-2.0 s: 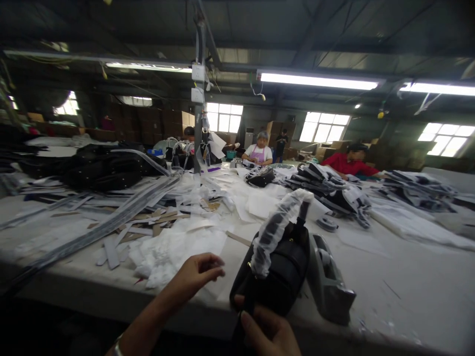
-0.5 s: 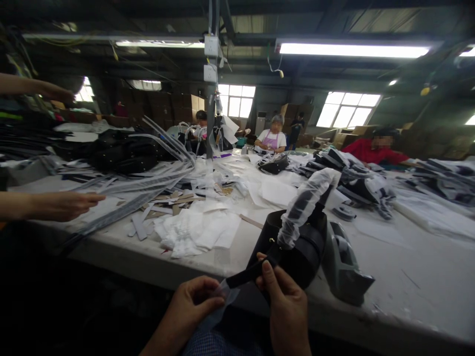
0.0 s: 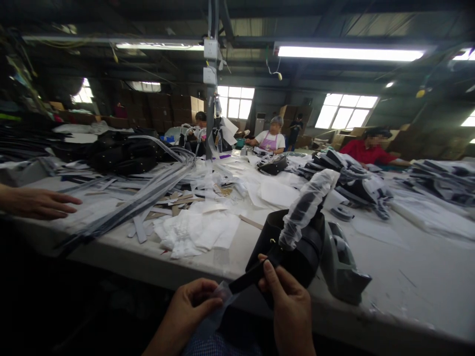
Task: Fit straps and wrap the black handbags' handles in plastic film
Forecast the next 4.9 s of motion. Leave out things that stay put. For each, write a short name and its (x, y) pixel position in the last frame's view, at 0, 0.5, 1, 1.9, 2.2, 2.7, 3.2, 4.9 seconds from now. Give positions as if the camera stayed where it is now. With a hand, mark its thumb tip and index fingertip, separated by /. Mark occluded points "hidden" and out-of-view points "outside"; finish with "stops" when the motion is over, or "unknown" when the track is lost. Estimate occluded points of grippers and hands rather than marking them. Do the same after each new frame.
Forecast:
translucent plastic sleeve: (218, 304) (221, 308) (225, 314) (251, 285) (249, 285) (255, 279) (250, 285) hidden
left hand: (224, 300)/(221, 292) (224, 301)/(220, 295) (230, 299)/(227, 295) (259, 254)/(258, 253) (257, 265)/(256, 268) (255, 278)/(261, 271) (229, 304)/(237, 295) unknown
right hand: (264, 265)/(259, 264) (262, 265)/(258, 261) (258, 266)/(253, 267) (265, 258)/(262, 266) (264, 259)/(261, 269) (261, 260)/(256, 275) (265, 260)/(264, 282) (357, 286)/(354, 289)

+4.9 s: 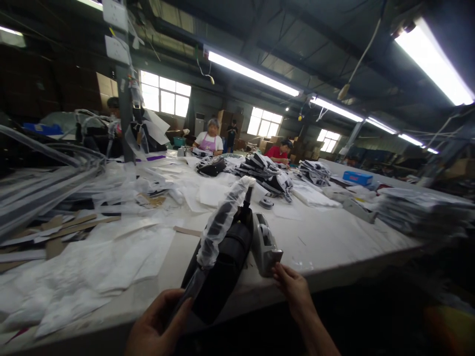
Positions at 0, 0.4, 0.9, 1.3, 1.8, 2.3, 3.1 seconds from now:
translucent plastic sleeve: hidden (188, 296) (184, 303) (191, 305) (194, 297) (196, 304) (192, 297)
right hand: (275, 264)/(274, 266) (213, 295)/(210, 311) (192, 301)/(191, 318) (198, 305)/(194, 307) (193, 303)/(190, 298) (184, 307)/(184, 301) (209, 306)/(201, 294)

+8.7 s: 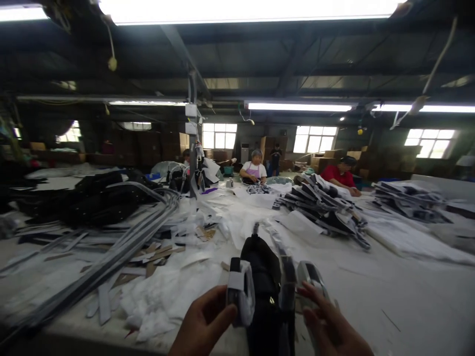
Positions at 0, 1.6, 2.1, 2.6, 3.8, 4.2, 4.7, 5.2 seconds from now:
black handbag with film-wrapped handle: (265, 292) (268, 288) (270, 278) (270, 278) (282, 281) (285, 283) (271, 286) (262, 290)
coiled film-wrapped strap: (240, 292) (251, 267) (259, 315) (257, 327) (264, 242) (266, 245) (263, 232) (253, 239)
brown and white cardboard strip: hidden hidden hidden hidden hidden (303, 294) (303, 294) (284, 297)
left hand: (236, 306)/(241, 292) (243, 272)/(242, 258) unknown
right hand: (305, 307)/(304, 283) (273, 315)/(279, 296) (275, 344)/(269, 333) (303, 312)/(289, 298) (267, 274)/(268, 255) (268, 284)/(272, 262) (300, 318)/(293, 311) (286, 314)/(287, 307)

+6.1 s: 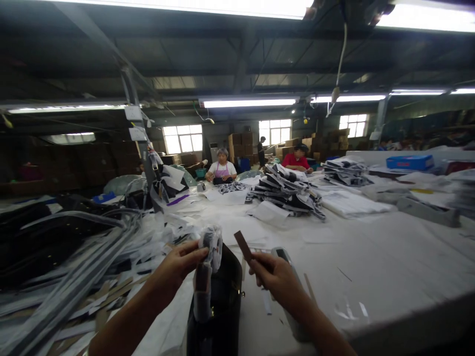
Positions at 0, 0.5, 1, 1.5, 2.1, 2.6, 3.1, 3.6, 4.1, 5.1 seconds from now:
black handbag with film-wrapped handle: (217, 307) (227, 292) (227, 281) (216, 296) (204, 321) (199, 319) (202, 320) (207, 317) (213, 321) (218, 329)
coiled film-wrapped strap: (212, 248) (215, 247) (215, 243) (213, 248) (208, 261) (205, 257) (205, 262) (209, 265) (210, 268) (219, 267)
brown and white cardboard strip: (244, 247) (230, 251) (218, 245) (201, 249) (208, 266) (178, 267) (188, 280) (192, 287) (194, 285) (206, 278)
left hand: (211, 248)/(218, 243) (216, 248)/(219, 240) (220, 249)/(219, 238) (214, 253)/(196, 230) (210, 269)/(209, 255) (207, 272)/(203, 262) (198, 281)/(202, 270) (199, 284)/(203, 271) (193, 290)/(201, 276) (211, 286)/(212, 274)
right hand: (250, 261)/(246, 265) (229, 253)/(232, 262) (217, 250)/(214, 259) (210, 246)/(212, 261) (228, 239)/(218, 262) (207, 272)/(202, 260) (202, 275)/(203, 272) (203, 287)/(206, 278) (200, 286)/(205, 283) (219, 278)/(213, 269)

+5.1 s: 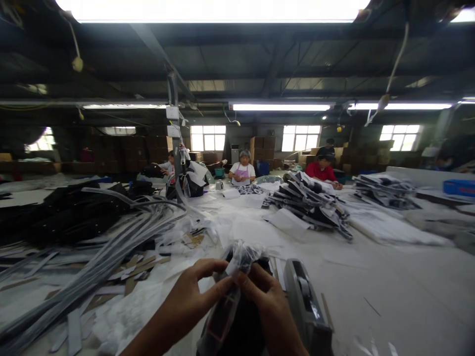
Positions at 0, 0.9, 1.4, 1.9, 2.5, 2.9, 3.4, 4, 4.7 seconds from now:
black handbag with film-wrapped handle: (239, 316) (251, 313) hidden hidden (239, 323) (237, 319) (236, 314) stops
brown and white cardboard strip: (233, 267) (236, 268) hidden hidden (227, 270) (223, 267) (233, 276) (231, 281) hidden
right hand: (242, 271)/(234, 262) (314, 300)/(314, 312) (328, 311)/(322, 315) (322, 344)/(319, 350) (238, 281)/(242, 297) (251, 277)/(263, 258) (240, 272)/(258, 252) (237, 276)/(255, 256) (241, 277)/(256, 259)

